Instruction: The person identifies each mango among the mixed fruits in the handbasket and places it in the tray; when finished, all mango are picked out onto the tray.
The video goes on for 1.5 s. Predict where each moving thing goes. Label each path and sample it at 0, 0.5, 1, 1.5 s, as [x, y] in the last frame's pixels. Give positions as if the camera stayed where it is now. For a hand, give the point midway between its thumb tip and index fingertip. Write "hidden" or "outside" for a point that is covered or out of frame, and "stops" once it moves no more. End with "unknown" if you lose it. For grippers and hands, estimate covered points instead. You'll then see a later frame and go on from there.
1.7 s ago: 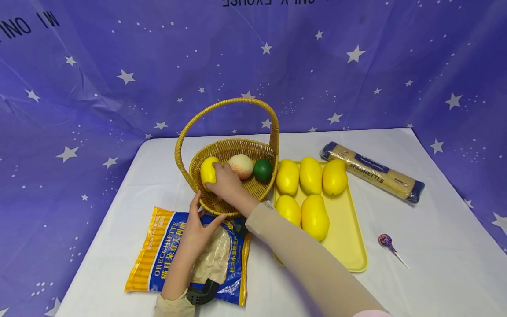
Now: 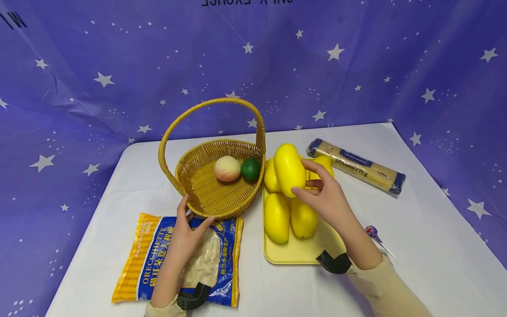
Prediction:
yellow mango: [289, 170] [330, 195] [330, 216] [327, 214]
right hand: [295, 175] [334, 201] [335, 219] [331, 217]

